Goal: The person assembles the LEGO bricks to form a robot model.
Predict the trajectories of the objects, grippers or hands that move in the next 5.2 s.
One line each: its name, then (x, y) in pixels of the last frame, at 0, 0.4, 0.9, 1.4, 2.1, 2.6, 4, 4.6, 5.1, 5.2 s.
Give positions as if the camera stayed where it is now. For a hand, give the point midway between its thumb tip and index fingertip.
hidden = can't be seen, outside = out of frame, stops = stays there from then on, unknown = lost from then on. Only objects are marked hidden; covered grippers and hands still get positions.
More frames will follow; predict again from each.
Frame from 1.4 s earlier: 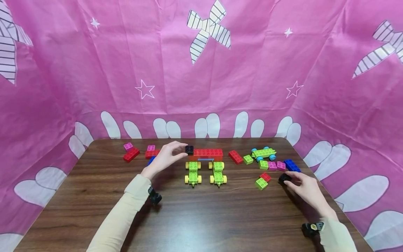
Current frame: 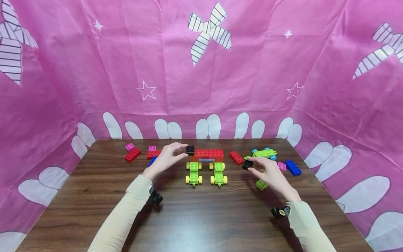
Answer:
black square brick: (248, 165) (243, 159) (235, 154) (229, 152) (228, 150) (225, 150) stops
right hand: (253, 166) (247, 161) (239, 156) (234, 153) (232, 151) (230, 151) (228, 151) stops

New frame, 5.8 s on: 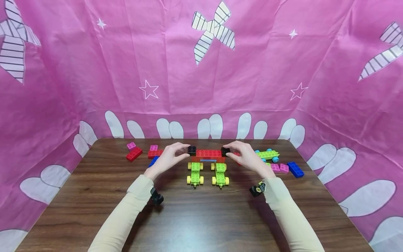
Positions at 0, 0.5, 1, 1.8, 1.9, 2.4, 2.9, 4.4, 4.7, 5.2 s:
right hand: (229, 152) (230, 152) (229, 152) (230, 152) (230, 152) (233, 153) (241, 158) (266, 188) (265, 190) (263, 189)

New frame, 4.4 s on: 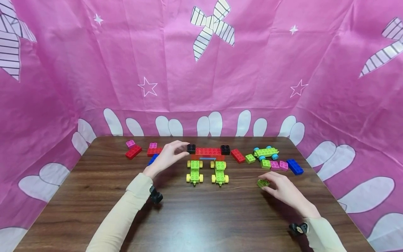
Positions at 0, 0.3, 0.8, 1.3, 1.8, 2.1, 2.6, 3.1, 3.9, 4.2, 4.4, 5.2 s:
lime green square brick: (263, 183) (260, 185) (258, 186) (254, 187) (254, 187) (251, 182) (246, 169) (238, 159) (222, 150) (215, 148) (214, 147) (207, 148)
right hand: (266, 185) (264, 187) (262, 187) (259, 189) (259, 189) (256, 184) (251, 172) (243, 161) (226, 151) (220, 149) (217, 149) (210, 149)

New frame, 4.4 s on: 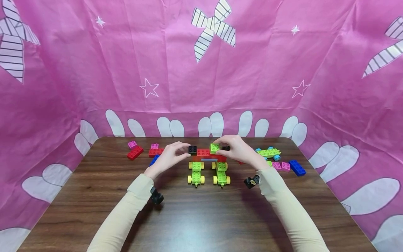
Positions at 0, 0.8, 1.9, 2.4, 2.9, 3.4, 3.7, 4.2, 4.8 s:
lime green square brick: (215, 148) (208, 149) (205, 150) stops
right hand: (219, 150) (211, 150) stops

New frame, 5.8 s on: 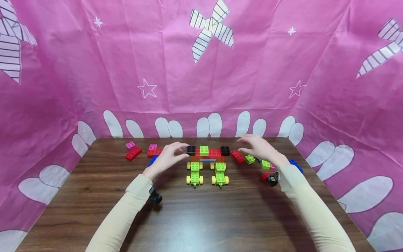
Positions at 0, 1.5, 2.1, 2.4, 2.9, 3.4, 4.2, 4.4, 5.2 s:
lime green square brick: (250, 160) (251, 165) (251, 166) (252, 163) (249, 155) (242, 150) (226, 144) (221, 145) (214, 149)
right hand: (242, 148) (256, 165) (256, 167) (256, 165) (255, 157) (249, 151) (230, 146) (226, 146) (217, 150)

